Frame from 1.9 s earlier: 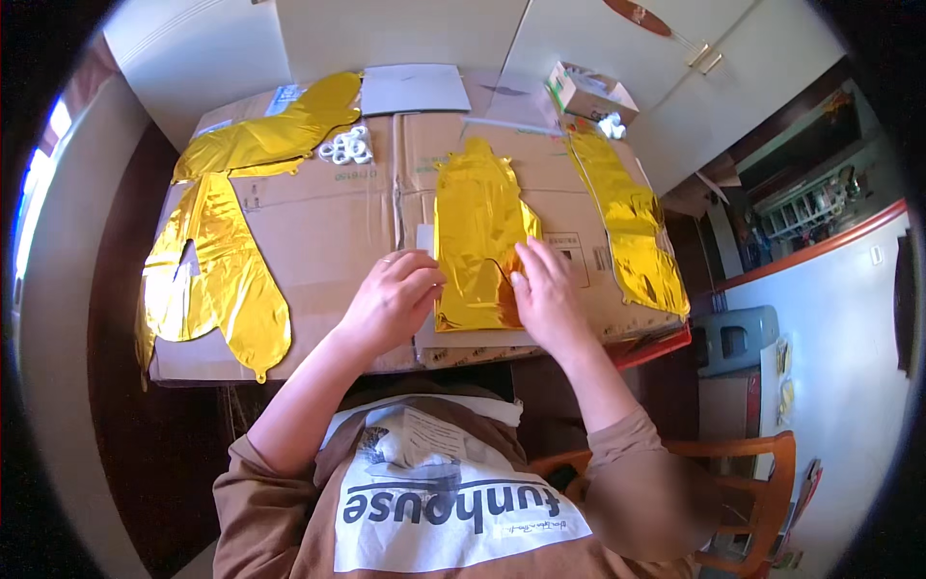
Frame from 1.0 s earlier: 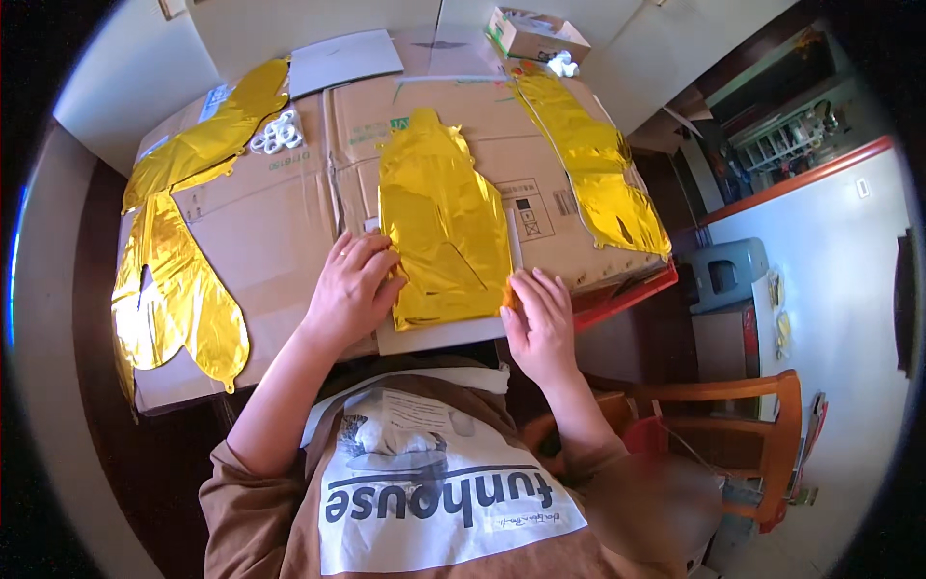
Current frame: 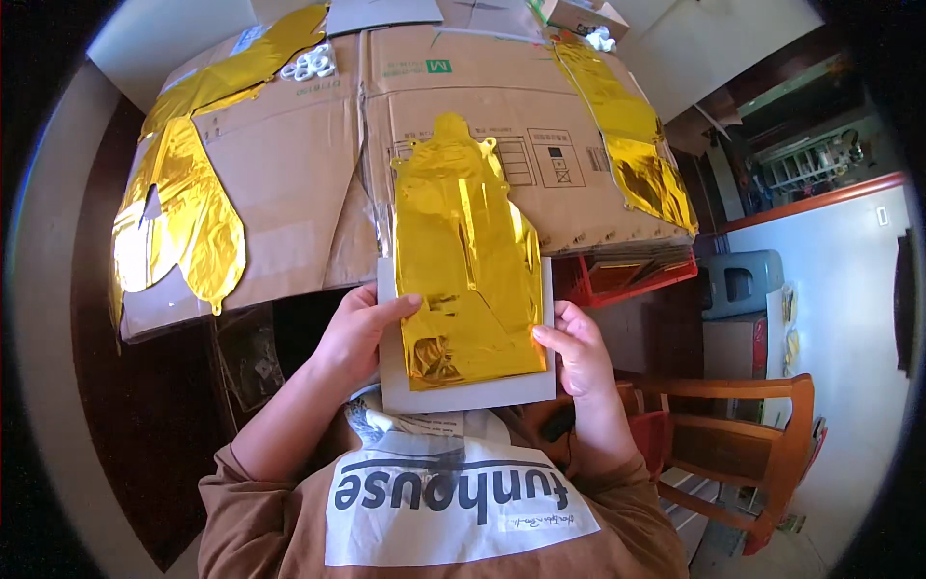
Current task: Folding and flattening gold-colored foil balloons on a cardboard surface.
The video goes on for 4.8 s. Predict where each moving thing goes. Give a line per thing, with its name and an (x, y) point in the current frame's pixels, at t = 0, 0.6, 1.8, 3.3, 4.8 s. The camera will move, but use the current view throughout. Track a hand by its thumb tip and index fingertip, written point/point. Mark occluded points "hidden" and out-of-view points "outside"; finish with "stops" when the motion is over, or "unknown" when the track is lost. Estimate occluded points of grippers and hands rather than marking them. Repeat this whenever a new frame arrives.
gold foil balloon: (464, 263) (473, 278) (458, 328) (458, 371) (479, 177)
white backing card: (466, 331) (467, 345) (462, 375) (455, 387) (478, 219)
left hand: (416, 297)/(425, 290) (411, 298)/(415, 293) (389, 336)/(392, 296) (358, 336)/(353, 310) (470, 196)/(455, 124)
right hand: (535, 328)/(534, 309) (538, 302)/(557, 251) (544, 342)/(547, 318) (573, 348)/(583, 332) (519, 179)/(528, 139)

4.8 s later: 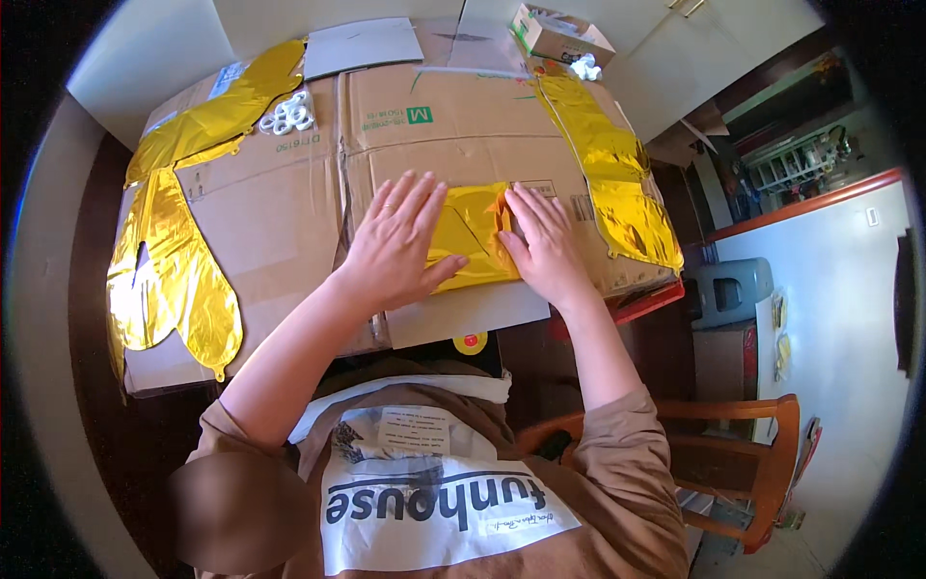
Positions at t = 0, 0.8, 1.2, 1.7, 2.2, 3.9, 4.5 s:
gold foil balloon: (463, 236) (455, 268) (448, 291) (441, 292) (441, 299) (461, 272) (452, 273)
white backing card: (463, 289) (462, 294) (456, 313) (448, 312) (445, 315) (460, 306) (456, 308)
left hand: (455, 257)/(437, 183) (460, 232)/(458, 198) (458, 263)/(453, 227) (457, 266)/(457, 250) (465, 261)/(460, 255) (451, 302)/(440, 220) unknown
right hand: (503, 233)/(511, 192) (531, 321)/(542, 311) (522, 326)/(517, 316) (538, 332)/(514, 311) (514, 322)/(506, 309) (512, 302)/(537, 274) (454, 269)/(484, 207)

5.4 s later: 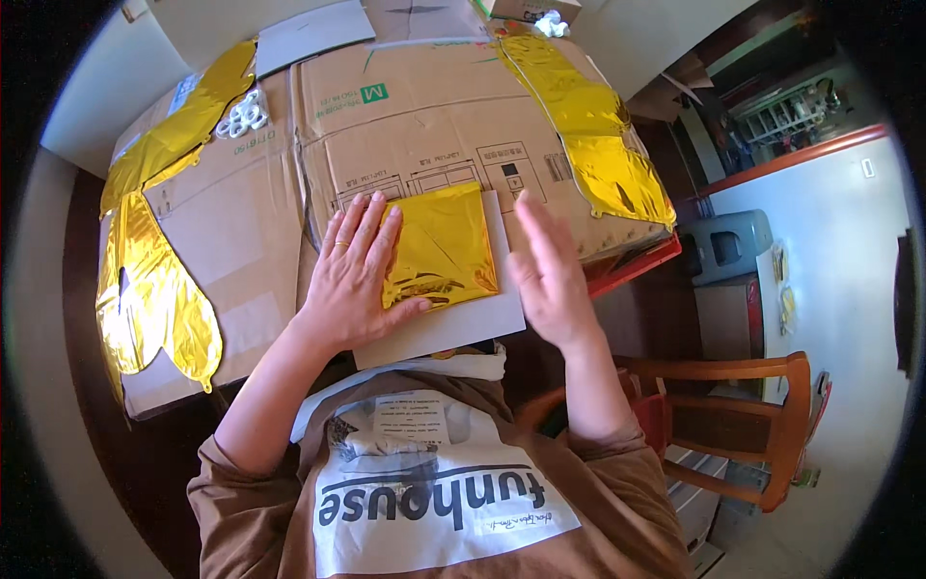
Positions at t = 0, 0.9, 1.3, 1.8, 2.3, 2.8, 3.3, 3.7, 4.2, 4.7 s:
gold foil balloon: (431, 249) (434, 247) (434, 247) (435, 254) (435, 257) (433, 251) (424, 218) (417, 229) (408, 226) (402, 220)
white backing card: (434, 285) (431, 281) (495, 272) (542, 89) (417, 198) (406, 206) stops
left hand: (426, 301)/(393, 207) (427, 290)/(397, 205) (426, 294)/(398, 206) (428, 292)/(398, 203) (430, 298)/(401, 210) (423, 288)/(393, 196) (410, 247)/(385, 160) (397, 202)/(382, 144) (396, 176)/(395, 160) (394, 169)/(403, 157)
right hand: (508, 256)/(523, 198) (505, 293)/(504, 307) (565, 284)/(557, 291) (606, 134)/(600, 130) (504, 234)/(525, 233) (497, 278)/(512, 293) (492, 233)/(499, 220) (479, 257)/(471, 228) (449, 256)/(437, 224) (443, 243)/(438, 214)

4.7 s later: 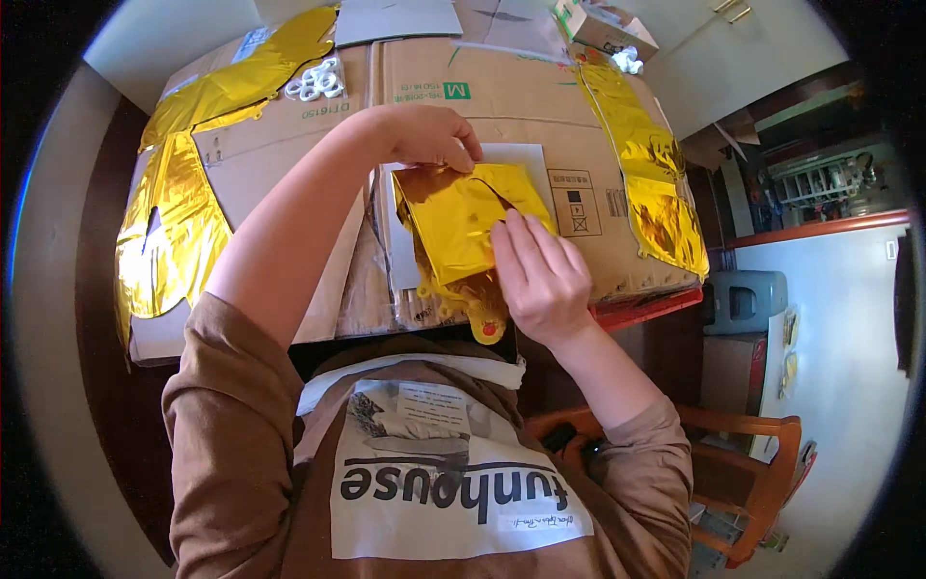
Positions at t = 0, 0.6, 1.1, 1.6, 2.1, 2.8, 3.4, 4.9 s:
gold foil balloon: (466, 224) (465, 226) (459, 217) (456, 217) (465, 214) (456, 212) (472, 216) (480, 164)
left hand: (466, 172)/(473, 162) (476, 172)/(478, 156) (435, 164)/(424, 150) (405, 163)/(399, 146) (459, 234)/(453, 164) (403, 155)/(406, 128) (407, 159)/(417, 134) (411, 157)/(429, 144)
right hand: (505, 256)/(506, 227) (495, 222)/(510, 177) (481, 221)/(511, 167) (478, 220)/(507, 166) (474, 220)/(506, 165) (482, 222)/(509, 167) (555, 240)/(552, 199) (537, 104)/(554, 113)

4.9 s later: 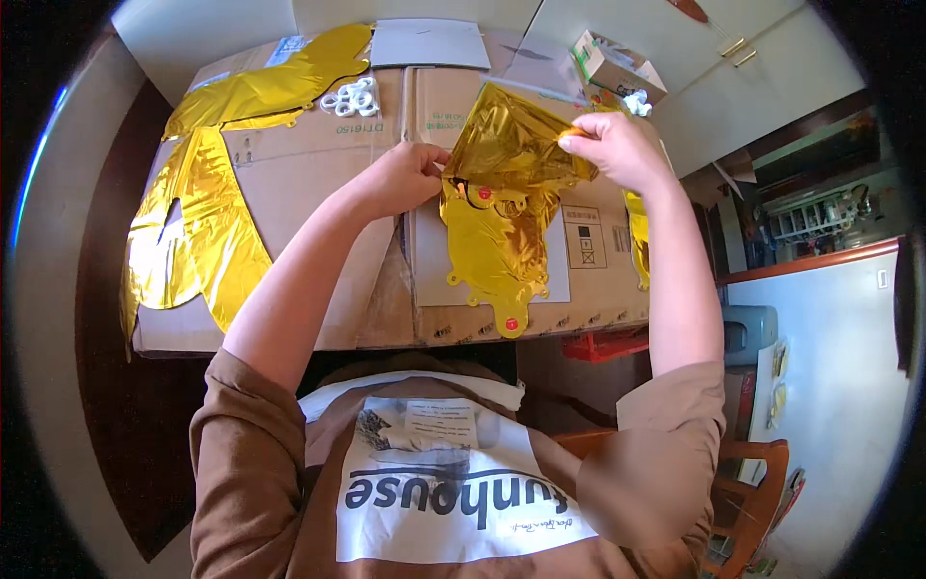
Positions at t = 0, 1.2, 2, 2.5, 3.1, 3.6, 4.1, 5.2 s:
gold foil balloon: (503, 195) (495, 228) (500, 197) (503, 182) (506, 187) (509, 187) (506, 188) (509, 200)
left hand: (440, 182)/(456, 172) (446, 159)/(462, 148) (449, 90)/(444, 73) (440, 203)/(452, 174) (459, 204)/(468, 161) (457, 196)/(464, 158) (452, 126)/(452, 103) (471, 191)/(476, 171)
right hand: (560, 144)/(574, 153) (555, 164)/(532, 146) (556, 116)/(556, 100) (491, 250)/(487, 221) (485, 252)/(482, 220) (466, 275)/(462, 238) (464, 274)/(461, 239) (579, 215)/(577, 192)

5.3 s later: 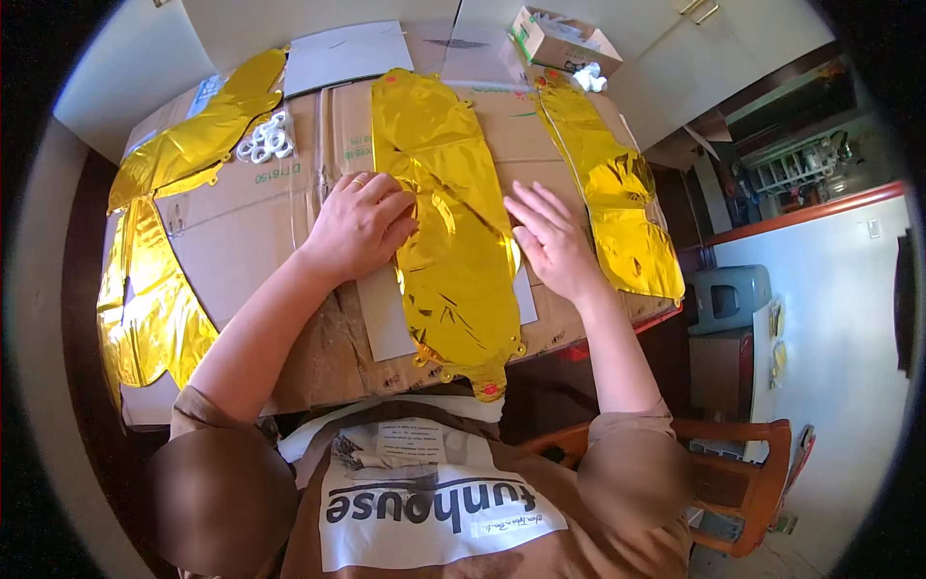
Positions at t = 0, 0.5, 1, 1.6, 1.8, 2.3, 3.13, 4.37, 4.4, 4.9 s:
gold foil balloon: (451, 224) (447, 224) (446, 223) (441, 228) (442, 227) (444, 232) (431, 252) (435, 267) stops
white backing card: (443, 287) (443, 287) (443, 287) (443, 287) (443, 287) (438, 273) (442, 277) (484, 288) (490, 292) (640, 295)
left hand: (407, 223)/(409, 198) (410, 227)/(411, 197) (408, 204)/(415, 184) (468, 147)/(474, 137) (467, 144)/(475, 132) (464, 121)/(470, 104) (389, 251)/(396, 219) (413, 262)/(429, 234) stops
right hand: (518, 229)/(511, 200) (499, 230)/(491, 202) (494, 237)/(488, 206) (494, 243)/(485, 207) (494, 252)/(487, 215) (506, 289)/(498, 256) (501, 321)/(485, 288) (514, 352)/(510, 310) (518, 351)/(514, 314) (707, 334)/(703, 314)

